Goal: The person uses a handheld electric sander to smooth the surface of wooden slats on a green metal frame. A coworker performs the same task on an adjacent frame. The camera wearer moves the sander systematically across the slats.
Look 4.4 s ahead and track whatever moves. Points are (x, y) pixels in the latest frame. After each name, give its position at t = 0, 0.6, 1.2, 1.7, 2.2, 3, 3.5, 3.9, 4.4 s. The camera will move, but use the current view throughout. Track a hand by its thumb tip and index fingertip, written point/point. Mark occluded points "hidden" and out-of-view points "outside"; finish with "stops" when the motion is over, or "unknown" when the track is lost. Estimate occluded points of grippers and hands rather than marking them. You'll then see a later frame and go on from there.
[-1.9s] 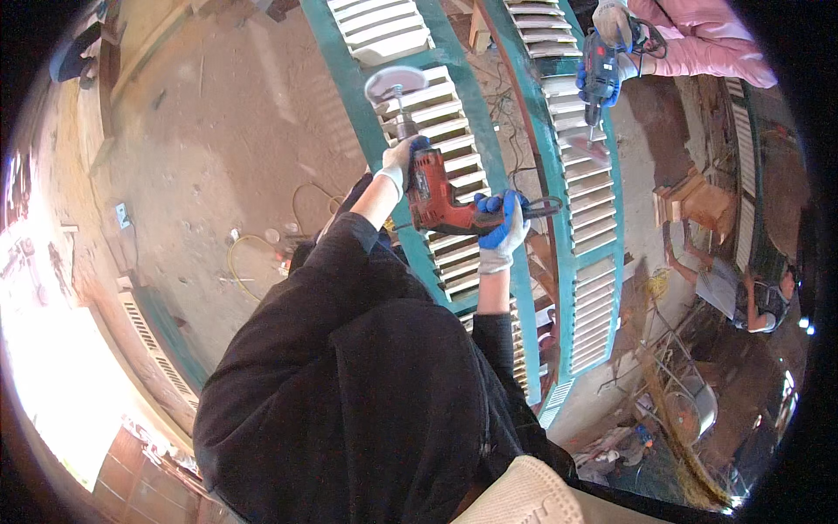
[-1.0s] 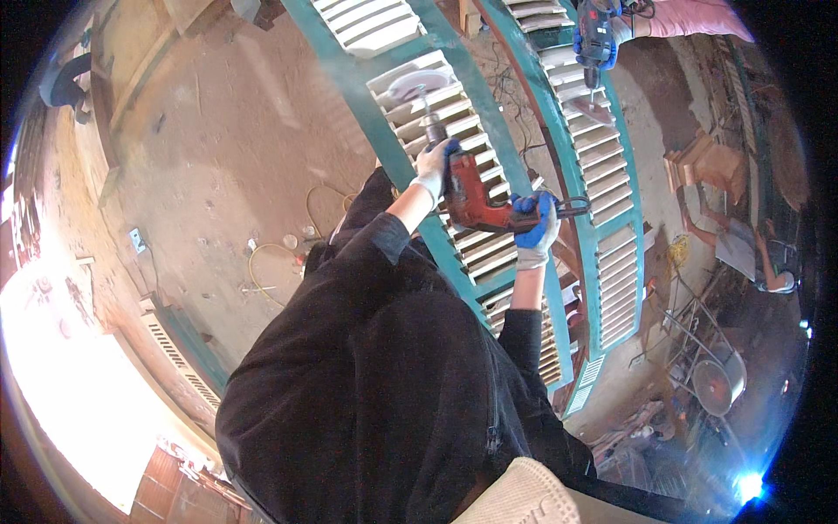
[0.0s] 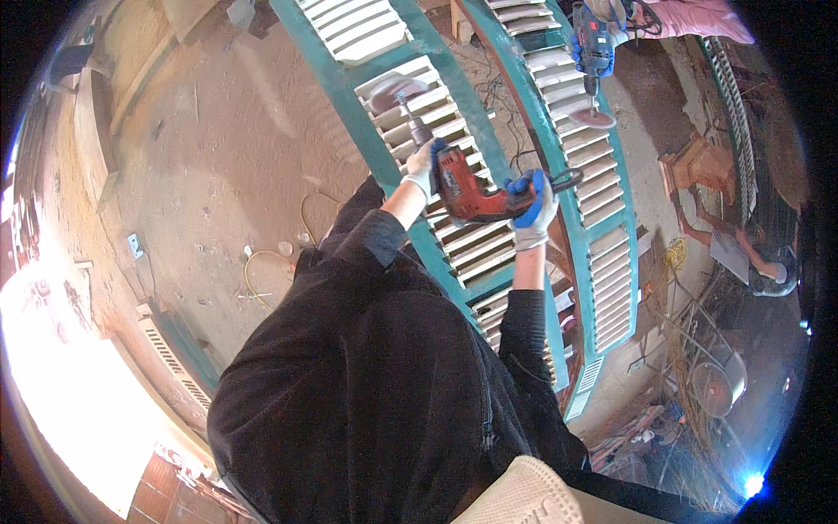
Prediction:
red electric drill with sanding disc: (458, 187) (482, 181) (429, 200) (433, 195) (430, 189) (459, 189) (450, 197) (467, 193) (444, 206)
left hand: (432, 138)/(437, 144) (469, 124)/(473, 132) (413, 143)/(416, 151) (419, 143)/(418, 151) (405, 135)/(413, 141) (447, 135)/(450, 142) (434, 144)/(438, 150) (452, 138)/(458, 145) (424, 154)/(430, 159)
right hand: (543, 172)/(532, 177) (569, 187)/(556, 190) (511, 202)/(500, 205) (516, 200)/(506, 203) (515, 180)/(506, 183) (545, 202)/(531, 203) (531, 198)/(521, 201) (551, 210)/(540, 210) (528, 208)/(521, 211)

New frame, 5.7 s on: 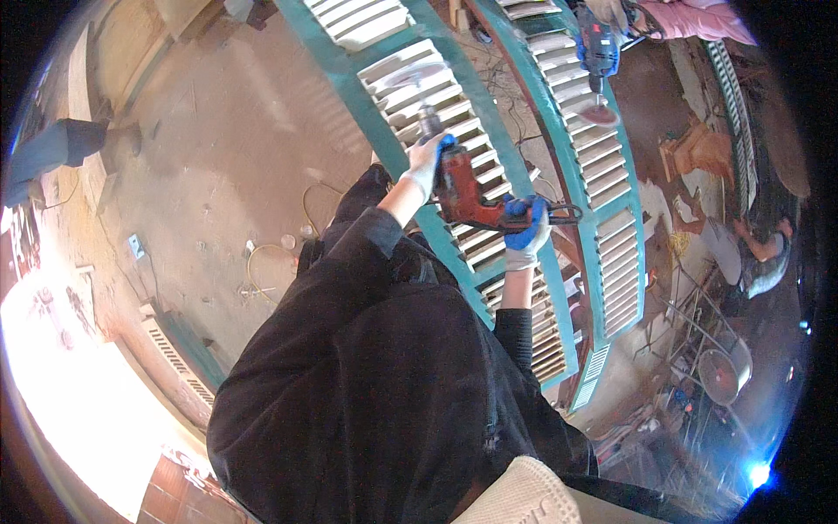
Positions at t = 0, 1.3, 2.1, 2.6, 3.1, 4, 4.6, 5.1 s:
red electric drill with sanding disc: (460, 187) (460, 188) (467, 189) (486, 176) (448, 201) (466, 209) (456, 214) (464, 200)
left hand: (436, 132)/(439, 140) (445, 141)/(445, 147) (450, 140)/(448, 146) (471, 122)/(474, 130) (437, 149)/(435, 155) (445, 154)/(447, 160) (448, 161)/(446, 167) (449, 159)/(463, 174)
right hand: (537, 196)/(527, 199) (537, 190)/(532, 201) (540, 194)/(534, 199) (558, 180)/(553, 185) (529, 207)/(521, 211) (537, 213)/(532, 215) (531, 229)/(522, 236) (530, 208)/(525, 210)

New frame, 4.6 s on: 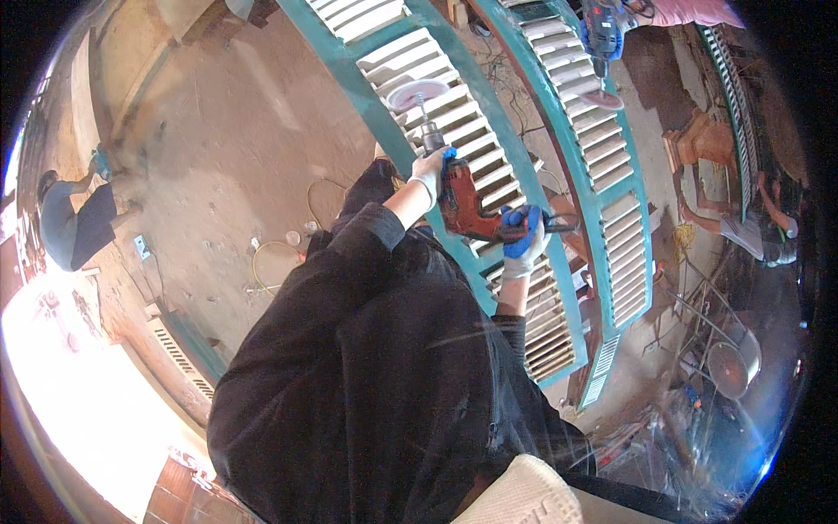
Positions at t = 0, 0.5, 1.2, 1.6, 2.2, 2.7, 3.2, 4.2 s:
red electric drill with sanding disc: (460, 199) (468, 184) (490, 165) (480, 173) (471, 181) (459, 181) (468, 185) (476, 189)
left hand: (451, 148)/(449, 155) (452, 147)/(467, 162) (473, 123)/(486, 138) (463, 133)/(474, 148) (464, 147)/(472, 158) (445, 144)/(458, 158) (453, 153)/(461, 167) (461, 142)/(461, 148)
right hand: (535, 211)/(526, 218) (534, 190)/(528, 192) (555, 175)/(551, 177) (540, 180)/(532, 185) (528, 178)/(524, 183) (521, 184)/(518, 187) (533, 185)/(528, 188) (547, 193)/(541, 197)

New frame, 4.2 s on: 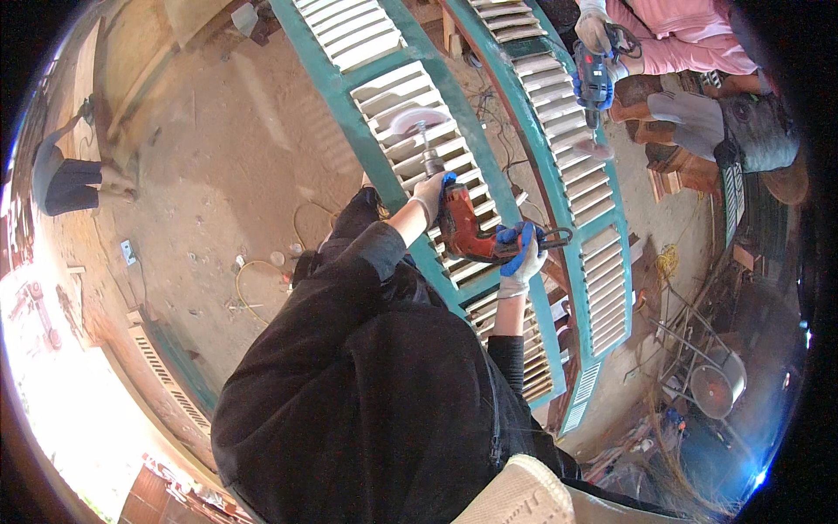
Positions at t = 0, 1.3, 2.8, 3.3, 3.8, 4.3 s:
red electric drill with sanding disc: (458, 221) (466, 201) (447, 200) (428, 194) (428, 199) (419, 199)
left hand: (446, 174)/(446, 180) (448, 150)/(450, 156) (437, 168)/(447, 180) (425, 157)/(438, 176) (420, 158)/(430, 173) (415, 162)/(423, 178)
right hand: (527, 228)/(521, 232) (532, 204)/(527, 207) (510, 203)/(506, 205) (497, 197)/(494, 200) (490, 198)/(487, 200) (478, 203)/(476, 205)

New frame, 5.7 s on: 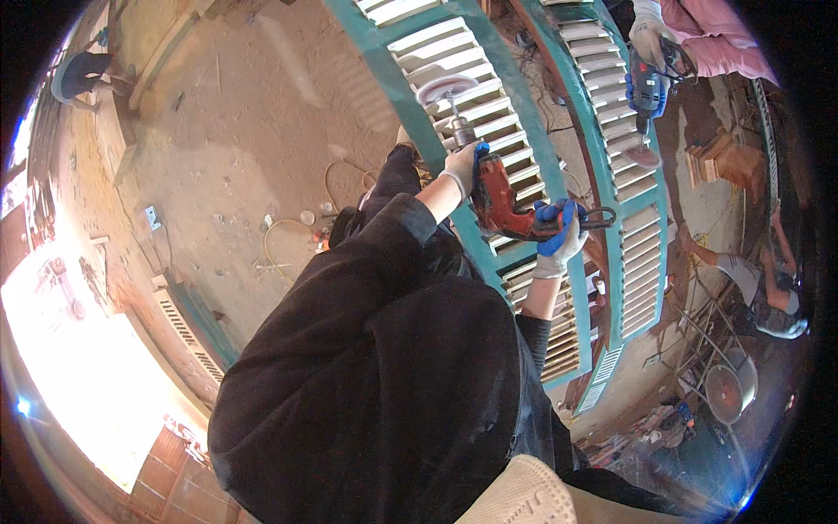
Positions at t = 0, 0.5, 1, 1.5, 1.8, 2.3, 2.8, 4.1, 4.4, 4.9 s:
red electric drill with sanding disc: (494, 196) (517, 188) (511, 204) (488, 212) (446, 242) (433, 283) (523, 203) (542, 187) (545, 197) (494, 212)
left hand: (481, 141)/(481, 149) (498, 133)/(503, 141) (490, 147)/(490, 153) (474, 154)/(476, 160) (422, 186)/(438, 185) (391, 233)/(412, 224) (518, 153)/(523, 157) (513, 132)/(522, 137) (517, 138)/(523, 142) (480, 155)/(484, 160)
right hand: (573, 205)/(566, 206) (594, 199)/(590, 199) (593, 220)/(587, 218) (566, 231)/(561, 231) (547, 264)/(534, 262) (547, 267)/(528, 262) (604, 223)/(597, 224) (619, 191)/(613, 191) (622, 205)/(612, 206) (577, 221)/(567, 223)

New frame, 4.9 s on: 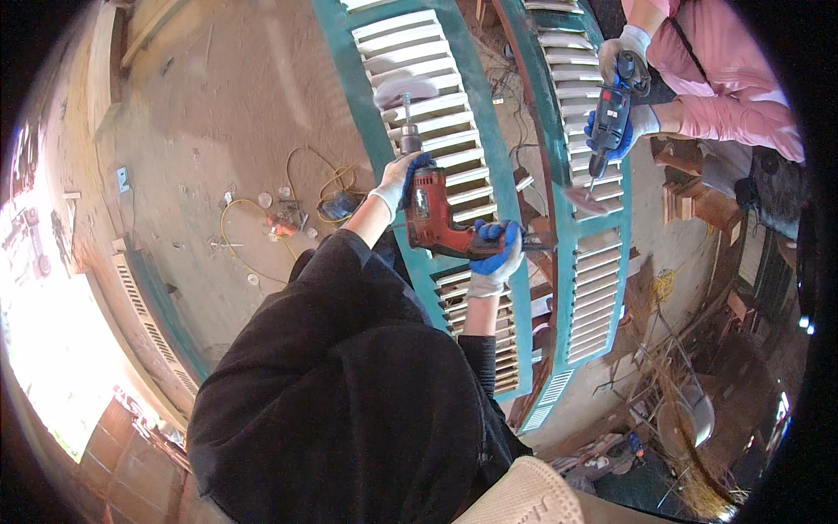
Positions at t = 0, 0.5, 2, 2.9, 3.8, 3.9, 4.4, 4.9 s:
red electric drill with sanding disc: (428, 211) (446, 209) (444, 213) (441, 218) (491, 212) (494, 216) (433, 227) (421, 225)
left hand: (423, 151)/(428, 157) (432, 151)/(441, 157) (436, 152)/(443, 158) (442, 165)/(450, 173) (474, 156)/(485, 164) (474, 156)/(484, 164) (426, 166)/(430, 172) (418, 165)/(423, 172)
right hand: (518, 228)/(507, 230) (534, 219)/(527, 221) (536, 236)/(526, 236) (524, 238)/(521, 241) (572, 213)/(566, 212) (570, 218)/(565, 216) (516, 246)/(505, 246) (507, 248)/(496, 251)

